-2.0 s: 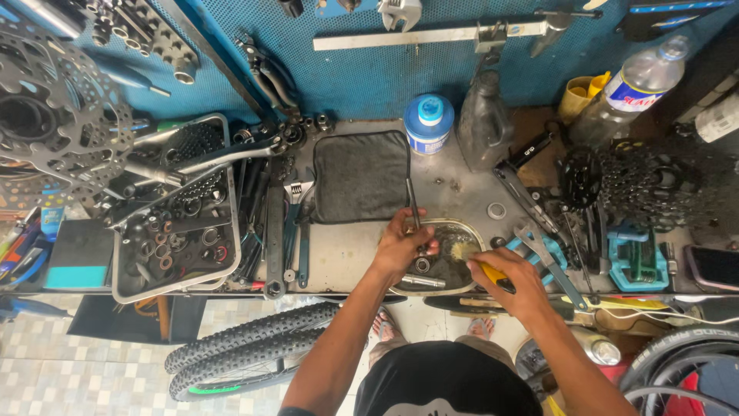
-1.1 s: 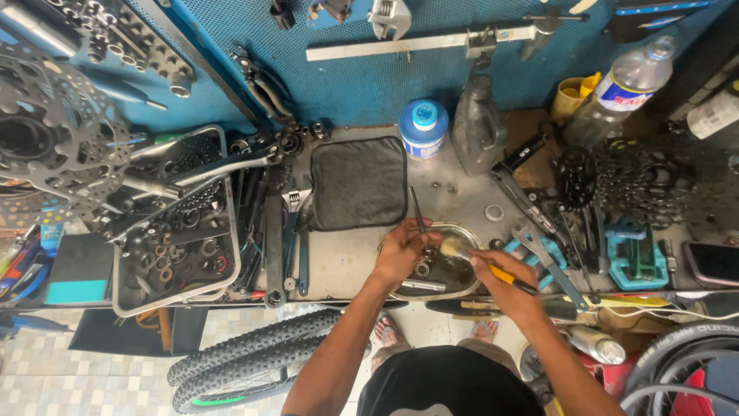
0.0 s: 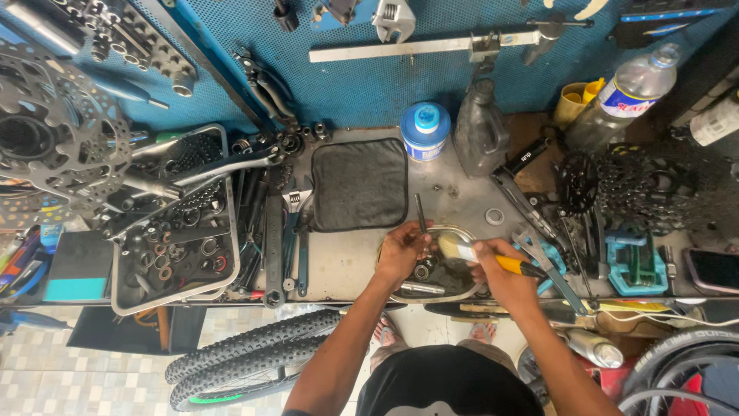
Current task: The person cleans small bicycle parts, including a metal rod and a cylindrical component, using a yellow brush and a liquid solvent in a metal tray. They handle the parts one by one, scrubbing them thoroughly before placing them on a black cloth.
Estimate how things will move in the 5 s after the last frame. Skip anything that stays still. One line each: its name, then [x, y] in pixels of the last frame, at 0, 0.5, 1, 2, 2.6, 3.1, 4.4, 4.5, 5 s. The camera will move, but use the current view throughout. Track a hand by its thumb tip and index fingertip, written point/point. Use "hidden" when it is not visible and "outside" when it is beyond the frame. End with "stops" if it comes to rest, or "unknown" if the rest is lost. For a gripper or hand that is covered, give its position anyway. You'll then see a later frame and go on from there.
yellow-handled paintbrush: [492, 260] [475, 258] [481, 237] [486, 238] [489, 264] [477, 254] [475, 273] [485, 271] [494, 275]
thin dark metal rod: [421, 221] [428, 229] [429, 247] [436, 245] [429, 231] [429, 234] [429, 225] [424, 220] [380, 171]
left hand: [428, 235]/[431, 223] [428, 240]/[431, 222] [425, 239]/[426, 221] [431, 244]/[433, 215] [428, 235]/[425, 207] [427, 234]/[427, 210] [431, 222]/[420, 201] [428, 219]/[417, 196] [437, 236]/[451, 216]
right hand: [474, 249]/[471, 252] [455, 241]/[455, 245] [461, 232]/[459, 237] [466, 229]/[464, 235] [472, 256]/[476, 259] [460, 237]/[459, 243] [461, 270]/[463, 263] [470, 269]/[473, 262] [482, 271]/[486, 260]

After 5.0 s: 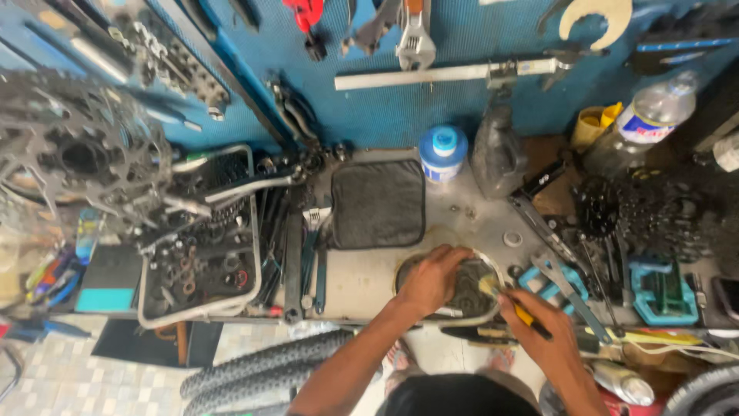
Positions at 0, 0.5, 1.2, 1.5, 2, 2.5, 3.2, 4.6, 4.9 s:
yellow-handled paintbrush: [515, 307] [506, 310] [503, 295] [500, 292] [490, 305] [499, 303] [512, 287] [503, 304] [499, 302]
thin dark metal rod: [401, 201] [372, 169] [375, 182] stops
silver metal cylinder: [445, 311] [445, 311] [442, 315] [442, 309] [439, 272] [435, 280] [445, 275] [461, 277] [448, 280]
left hand: [457, 266]/[471, 246] [370, 173]/[379, 167] [436, 315]/[442, 302] [431, 313]/[435, 298] [431, 281]/[430, 270] [442, 277]/[436, 271] [443, 282]/[444, 268] [461, 288]/[459, 273] [452, 283]/[447, 273]
right hand: [502, 303]/[506, 292] [492, 304]/[497, 292] [490, 293]/[496, 281] [487, 291]/[492, 281] [476, 290]/[476, 296] [486, 293]/[485, 289] [493, 276]/[493, 283] [490, 306]/[495, 298] [489, 303]/[490, 296]

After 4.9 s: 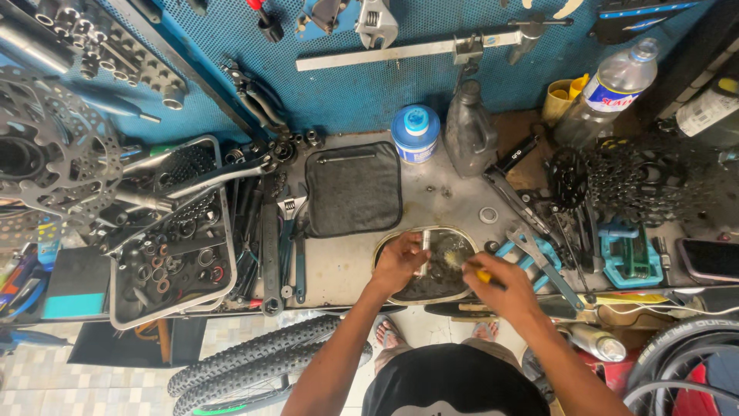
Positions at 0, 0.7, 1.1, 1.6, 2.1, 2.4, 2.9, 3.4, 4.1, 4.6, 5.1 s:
yellow-handled paintbrush: [475, 270] [484, 265] [489, 264] [486, 256] [487, 256] [490, 260] [483, 258] [483, 259] [483, 267] [478, 259] [481, 268]
silver metal cylinder: [425, 252] [426, 261] [421, 255] [428, 261] [426, 263] [423, 259] [428, 261] [425, 260] [426, 259] [429, 266] [423, 259]
right hand: [465, 272]/[466, 265] [467, 259]/[464, 251] [473, 261]/[470, 246] [466, 249]/[467, 257] [464, 246]/[462, 253] [473, 249]/[470, 247] [464, 252]/[465, 253] [463, 250]/[459, 248] [467, 261]/[473, 260] [465, 242]/[466, 258] [467, 268]/[472, 260]

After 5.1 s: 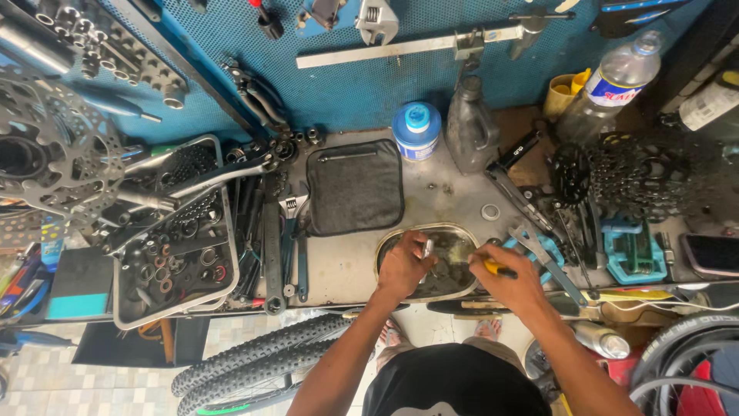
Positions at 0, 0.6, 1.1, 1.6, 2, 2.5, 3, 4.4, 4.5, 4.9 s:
yellow-handled paintbrush: [484, 263] [488, 260] [479, 255] [487, 258] [481, 258] [485, 266] [486, 263] [478, 257] [467, 258] [465, 275]
silver metal cylinder: [426, 254] [434, 256] [430, 257] [430, 252] [421, 240] [421, 243] [427, 251] [420, 240] [419, 234] [417, 234]
left hand: [435, 260]/[422, 240] [432, 252]/[436, 231] [433, 253]/[430, 235] [426, 246]/[428, 230] [423, 239]/[422, 223] [414, 238]/[413, 223] [425, 249]/[419, 228] [417, 238]/[416, 223] [417, 238]/[416, 222] [414, 232]/[409, 220]
right hand: [470, 263]/[475, 255] [473, 250]/[471, 255] [467, 248]/[464, 252] [479, 250]/[477, 250] [474, 244]/[468, 254] [471, 254]/[470, 253] [467, 261]/[469, 257] [461, 247]/[460, 255] [457, 247]/[455, 253] [449, 265]/[451, 258]

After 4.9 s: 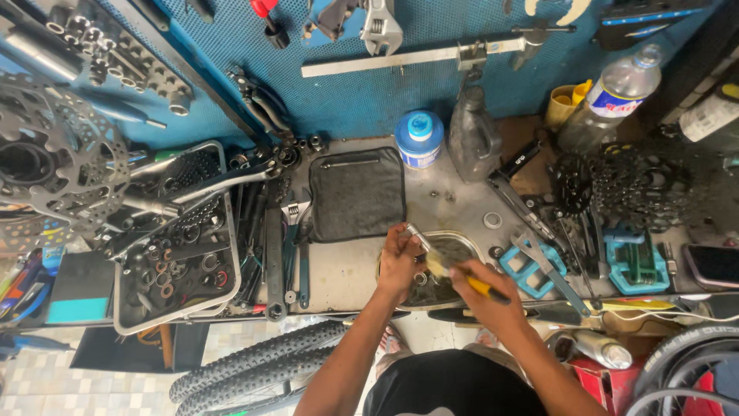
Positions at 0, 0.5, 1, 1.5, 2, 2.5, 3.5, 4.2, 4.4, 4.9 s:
yellow-handled paintbrush: [469, 281] [487, 269] [479, 256] [481, 269] [480, 264] [484, 264] [482, 273] [481, 254] [486, 270] [482, 257]
silver metal cylinder: [420, 240] [424, 252] [427, 250] [419, 248] [427, 250] [421, 246] [424, 253] [434, 251] [426, 245] [433, 247]
left hand: [417, 238]/[412, 226] [427, 247]/[422, 228] [423, 245]/[424, 228] [428, 243]/[421, 222] [424, 248]/[423, 232] [424, 242]/[422, 229] [430, 250]/[425, 230] [427, 249]/[429, 230] [421, 245]/[424, 226] [429, 244]/[431, 228]
right hand: [452, 271]/[455, 265] [472, 266]/[480, 262] [466, 246]/[462, 253] [469, 273]/[472, 260] [467, 251]/[466, 261] [472, 260]/[475, 259] [470, 275]/[472, 257] [468, 247]/[464, 252] [468, 260]/[469, 261] [469, 246]/[464, 254]

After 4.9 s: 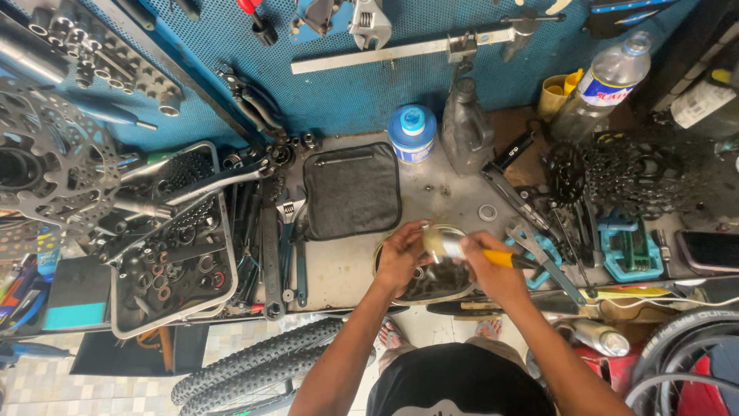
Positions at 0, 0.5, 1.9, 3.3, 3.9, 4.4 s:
yellow-handled paintbrush: [479, 254] [485, 269] [482, 262] [465, 291] [491, 268] [477, 257]
silver metal cylinder: [431, 245] [418, 238] [422, 245] [415, 249] [419, 248] [416, 254]
left hand: [426, 242]/[429, 226] [413, 236]/[415, 219] [427, 244]/[419, 222] [415, 242]/[407, 243] [422, 253]/[416, 232] [420, 261]/[422, 246]
right hand: [466, 243]/[461, 251] [468, 262]/[467, 258] [464, 258]/[464, 260] [452, 284]/[450, 269] [477, 256]/[473, 261] [460, 253]/[460, 259]

